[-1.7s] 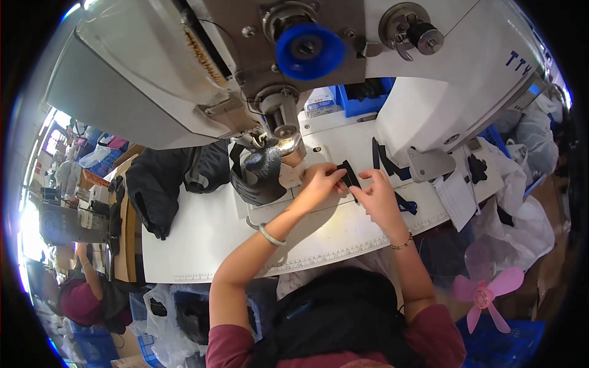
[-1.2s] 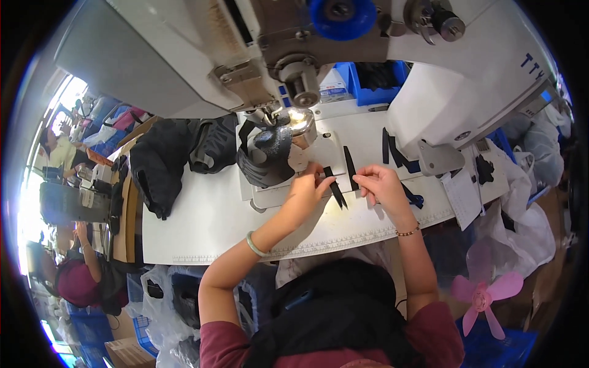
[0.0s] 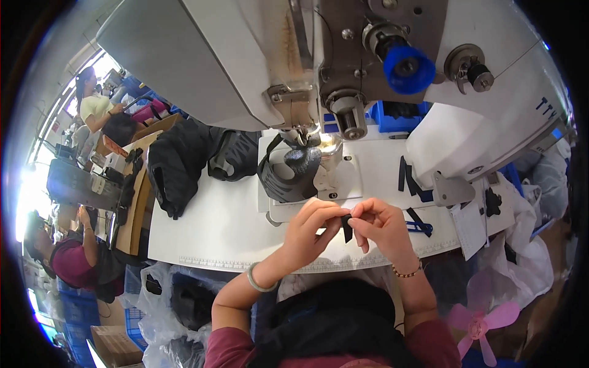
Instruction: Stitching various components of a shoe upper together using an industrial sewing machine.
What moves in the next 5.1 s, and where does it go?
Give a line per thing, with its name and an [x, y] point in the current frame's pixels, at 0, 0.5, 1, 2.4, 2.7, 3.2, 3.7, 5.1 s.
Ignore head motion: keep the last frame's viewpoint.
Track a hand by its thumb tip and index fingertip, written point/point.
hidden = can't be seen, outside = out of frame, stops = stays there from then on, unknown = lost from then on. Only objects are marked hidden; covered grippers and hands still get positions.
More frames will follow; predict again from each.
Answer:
dark grey patterned shoe upper: [289, 173] [289, 173] [289, 173] [292, 188] [294, 183] [299, 178] [295, 181] [291, 187]
black webbing strip: [347, 226] [345, 217] [340, 209] [305, 157] [305, 154] stops
left hand: [337, 219]/[344, 210] [340, 217]/[342, 206] [334, 210]/[335, 203] [292, 149]/[294, 155] [292, 150]/[296, 157] [292, 150]/[295, 157] [299, 148]/[303, 145] [293, 137]/[299, 134]
right hand: [350, 225]/[351, 221] [348, 217]/[352, 210] [343, 215]/[344, 213] [319, 165]/[335, 171] [318, 175]/[324, 165] [320, 170]/[319, 151] [316, 173]/[316, 159] [321, 170]/[336, 166]

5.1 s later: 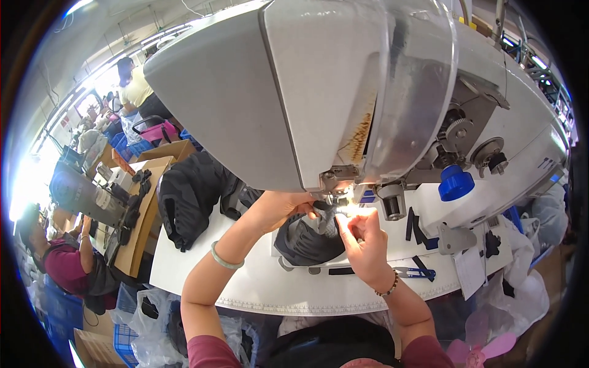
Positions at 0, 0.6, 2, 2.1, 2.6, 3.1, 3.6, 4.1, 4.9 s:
dark grey patterned shoe upper: [309, 237] [310, 239] [257, 256] [257, 259] [262, 248] [261, 249] [261, 248] [263, 256] [263, 256]
blue-handled thread snips: [414, 273] [414, 273] [408, 265] [409, 265] [388, 236] [385, 224] [376, 190] [370, 199] [389, 224]
black fabric shoe piece: hidden hidden hidden hidden hidden hidden [179, 209] [182, 207] [166, 242]
left hand: [315, 192]/[321, 189] [309, 190]/[315, 188] [300, 271]/[299, 263] [304, 269]/[303, 261] [299, 261]/[302, 253] [298, 267]/[301, 257] [299, 269]/[300, 257] [189, 234]/[180, 238] [135, 244]/[153, 225]
right hand: [339, 224]/[354, 221] [358, 215]/[370, 208] [412, 273]/[411, 265] [413, 269]/[413, 262] [368, 211]/[373, 222] [365, 203]/[367, 207] [364, 198]/[360, 188] [367, 202]/[359, 189] [380, 201]/[360, 187]

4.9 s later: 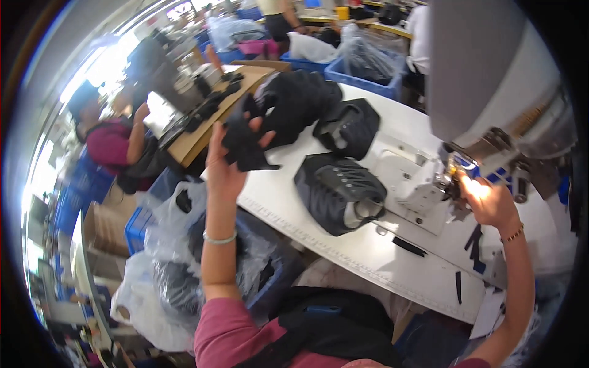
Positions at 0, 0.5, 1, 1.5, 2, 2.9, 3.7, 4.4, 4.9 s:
blue-handled thread snips: [468, 219] [470, 238] [420, 291] [440, 282] [418, 284] [420, 289] [550, 264] hidden [568, 216]
orange bobbin: hidden hidden [423, 273] [420, 272] [424, 273] [422, 280] [557, 227] [564, 193] [564, 185]
metal bobbin with black thread: hidden hidden hidden hidden hidden hidden [554, 248] [529, 285] [538, 264]
black fabric shoe piece: [247, 138] [260, 157] [222, 127] [257, 119] [260, 126] [272, 113] [271, 122] stops
left hand: [211, 127]/[242, 115] [235, 137]/[264, 125] [222, 128]/[233, 123] [254, 151]/[252, 151] [259, 162]/[260, 156] [265, 156]/[270, 146] [553, 193]/[570, 187] [523, 303]/[541, 281] [535, 281]/[543, 263]
right hand: [467, 196]/[459, 172] [468, 217]/[471, 194] [422, 286]/[426, 276] [435, 286]/[444, 275] [416, 285]/[428, 274] [414, 285]/[424, 275] [551, 234]/[563, 233] [564, 202]/[568, 187] [563, 187]/[548, 197]

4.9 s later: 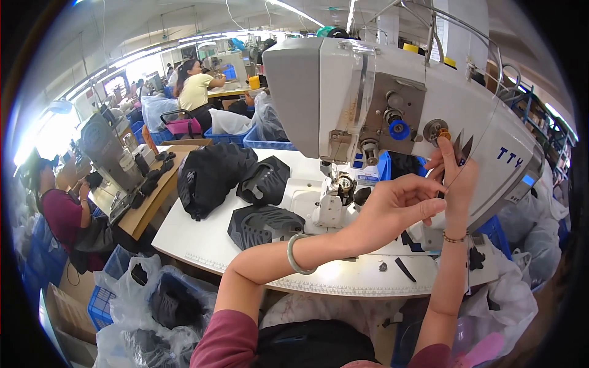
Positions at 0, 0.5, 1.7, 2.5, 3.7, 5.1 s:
blue-handled thread snips: [460, 153] hidden [465, 118] [475, 124] hidden [480, 140]
metal bobbin with black thread: [440, 196] [412, 187] [412, 161] [423, 162] [421, 165] [428, 167]
left hand: [438, 204]/[443, 192] [411, 180]/[420, 178] [406, 152]/[412, 158] [411, 150]/[418, 157] [411, 151]/[416, 155] [416, 152]/[421, 155]
right hand: [440, 137]/[434, 154] [459, 172]/[454, 159] [456, 139]/[456, 143] [455, 153]/[456, 154] [448, 150]/[450, 154] [465, 148]/[465, 147]

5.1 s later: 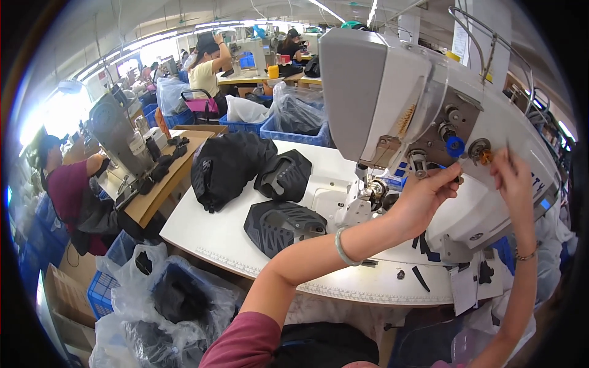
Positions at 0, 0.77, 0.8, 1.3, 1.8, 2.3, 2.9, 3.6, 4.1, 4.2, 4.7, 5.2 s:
blue-handled thread snips: [511, 160] [512, 158] [512, 158] [511, 159] [511, 160] [510, 161] [512, 201] [447, 259] [423, 288] [411, 286] [398, 267] [387, 255]
metal bobbin with black thread: [458, 179] [457, 178] [457, 178] [450, 176] [468, 186] [458, 196] [446, 207] [434, 249] [409, 283] [394, 283] [384, 264] [368, 241]
metal bobbin case: [400, 274] [400, 274] [400, 274] [400, 274] [400, 274] [400, 274] [400, 274] [401, 274] [385, 271] [388, 267] [382, 263] [368, 240]
left hand: [454, 165]/[457, 169] [453, 167]/[458, 170] [450, 167]/[455, 170] [443, 163]/[448, 169] [459, 170]/[471, 183] [470, 260]/[489, 231] [441, 218]/[457, 164] [401, 282]/[400, 273] [383, 275]/[382, 266] [388, 267]/[386, 263] [383, 271]/[389, 248] [363, 245]/[366, 234]
right hand: [496, 166]/[496, 165] [493, 175]/[494, 166] [492, 171]/[493, 161] [552, 109]/[550, 107] [549, 83]/[546, 89] [491, 151]/[495, 176] [486, 191]/[485, 181] [433, 253]/[432, 249] [410, 283]/[407, 282] [396, 283]/[394, 283] [383, 265]/[384, 268] [376, 247]/[369, 257]

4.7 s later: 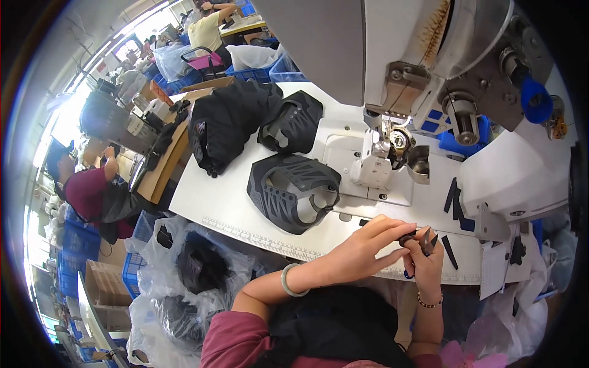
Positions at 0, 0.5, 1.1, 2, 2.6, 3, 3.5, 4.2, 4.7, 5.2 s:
blue-handled thread snips: [425, 243] [412, 229] [402, 232] [427, 195] [417, 159] [431, 155] [430, 151] [438, 157] hidden hidden
metal bobbin with black thread: [408, 240] [390, 209] [387, 228] [398, 180] hidden hidden hidden hidden hidden hidden
metal bobbin case: [406, 238] [390, 208] [387, 228] [398, 180] [397, 139] [399, 141] [397, 144] [396, 138] [396, 138] hidden
shiny metal hook cover: [419, 163] [419, 163] [419, 163] [419, 163] [419, 163] [419, 163] [419, 163] [419, 163] [423, 158] [388, 140]
left hand: [404, 251]/[415, 224] [384, 214]/[389, 198] [382, 235]/[386, 223] [381, 169]/[404, 182] [391, 171]/[396, 159] [394, 172]/[398, 163] [382, 159]/[391, 160] [362, 108]/[367, 114] [366, 108]/[371, 98] [354, 102]/[357, 99]
right hand: [407, 238]/[409, 242] [399, 217]/[390, 229] [402, 224]/[397, 217] [407, 186]/[407, 176] [410, 157]/[399, 139] [410, 156]/[407, 139] [405, 151]/[401, 143] [433, 116]/[429, 128] [420, 131]/[419, 144] [411, 130]/[415, 122]

